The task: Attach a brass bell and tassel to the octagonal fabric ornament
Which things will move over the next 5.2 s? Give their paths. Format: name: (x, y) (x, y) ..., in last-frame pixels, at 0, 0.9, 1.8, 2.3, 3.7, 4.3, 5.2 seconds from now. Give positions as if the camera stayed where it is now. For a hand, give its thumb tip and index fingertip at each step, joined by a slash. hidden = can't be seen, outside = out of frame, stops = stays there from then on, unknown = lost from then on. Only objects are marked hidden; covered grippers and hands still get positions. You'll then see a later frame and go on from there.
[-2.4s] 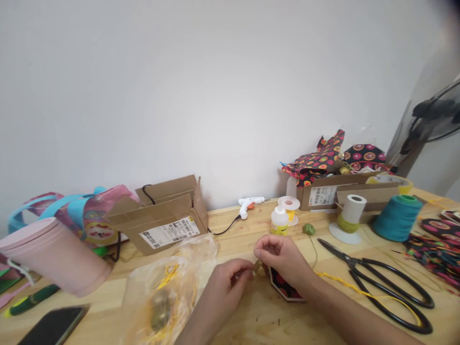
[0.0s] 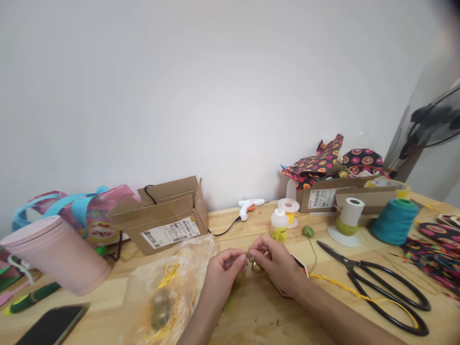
olive green tassel: (239, 280) (237, 286) (239, 287) (239, 288) (240, 293) (242, 290) (237, 289)
right hand: (251, 251)/(252, 255) (253, 260)/(252, 262) (252, 262)/(249, 263) (252, 263)/(248, 265) (251, 262)/(247, 267) (253, 260)/(249, 266) (255, 248)/(252, 253)

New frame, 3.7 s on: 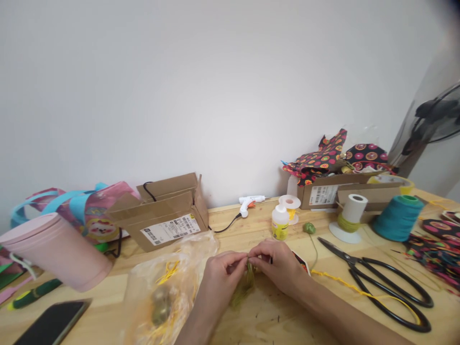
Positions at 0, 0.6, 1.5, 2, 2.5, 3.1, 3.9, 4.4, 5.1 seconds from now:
olive green tassel: (241, 289) (243, 287) (237, 285) (235, 289) (231, 295) (237, 295) (235, 291) stops
left hand: (247, 259)/(255, 256) (248, 259)/(253, 254) (241, 248)/(242, 249) (245, 251)/(245, 252) (247, 256)/(250, 256) (247, 261)/(250, 256) (240, 254)/(239, 256) (239, 254)/(238, 256) (242, 257)/(240, 255)
right hand: (252, 259)/(247, 263) (253, 257)/(250, 262) (255, 245)/(252, 250) (249, 256)/(245, 257) (239, 258)/(240, 259) (241, 253)/(244, 253) (250, 269)/(240, 271) (247, 264)/(240, 275) (246, 255)/(239, 259)

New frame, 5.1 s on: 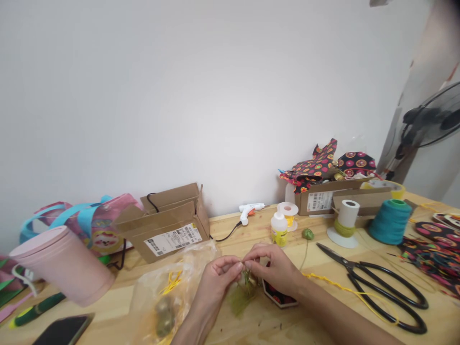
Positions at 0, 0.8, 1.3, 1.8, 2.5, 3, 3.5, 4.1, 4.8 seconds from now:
olive green tassel: (239, 298) (241, 299) (240, 299) (239, 300) (239, 297) (238, 298) (238, 298) (239, 297) (249, 294)
left hand: (244, 264)/(242, 262) (248, 270)/(246, 269) (246, 268)/(243, 268) (245, 268)/(240, 267) (243, 261)/(240, 252) (243, 263)/(240, 257) (243, 263)/(241, 258) stops

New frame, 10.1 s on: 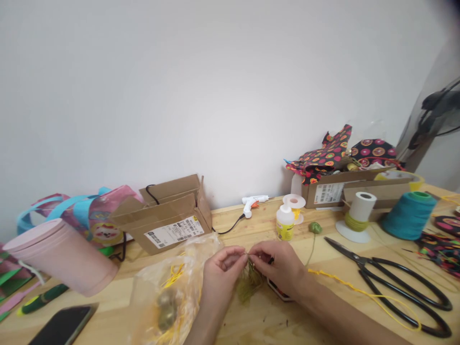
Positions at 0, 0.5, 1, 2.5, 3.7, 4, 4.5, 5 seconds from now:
small brass bell: (254, 275) (254, 272) (253, 271) (254, 275) hidden hidden (246, 271) hidden
olive green tassel: (245, 288) (246, 288) (246, 288) (246, 288) (241, 307) (235, 310) (223, 291) (229, 292)
left hand: (249, 255)/(244, 251) (244, 251)/(241, 252) (249, 257)/(243, 257) (249, 260)/(246, 253) (244, 259)/(240, 252) (243, 261)/(239, 253) (239, 257)/(234, 253) (240, 259)/(235, 254)
right hand: (253, 257)/(249, 262) (254, 254)/(252, 260) (255, 257)/(252, 261) (254, 255)/(250, 259) (251, 277)/(251, 287) (243, 292)/(238, 301) (235, 294)/(238, 300) (246, 260)/(244, 261)

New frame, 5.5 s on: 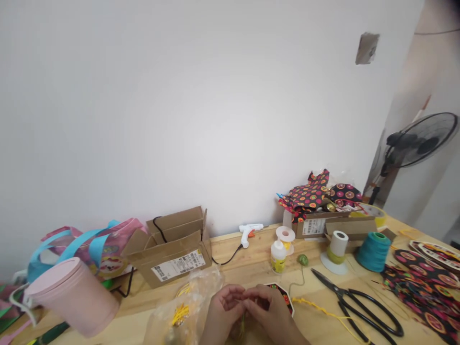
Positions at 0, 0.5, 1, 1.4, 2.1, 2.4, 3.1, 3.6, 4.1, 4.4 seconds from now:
olive green tassel: (241, 329) (239, 326) (243, 335) (237, 337) (235, 342) outside outside stops
left hand: (250, 303)/(244, 293) (248, 299)/(242, 294) (256, 312)/(249, 296) (253, 303)/(252, 300) (252, 301)/(249, 308) (255, 304)/(251, 310) (256, 308)/(255, 316) (251, 303)/(248, 324) (251, 296)/(245, 317) (251, 297)/(244, 317)
right hand: (246, 301)/(241, 298) (248, 294)/(244, 303) (254, 304)/(251, 310) (251, 294)/(253, 303) (251, 297)/(250, 305) (249, 303)/(247, 307) (248, 311)/(247, 308) (250, 315)/(249, 312) (252, 300)/(250, 306) (253, 302)/(249, 305)

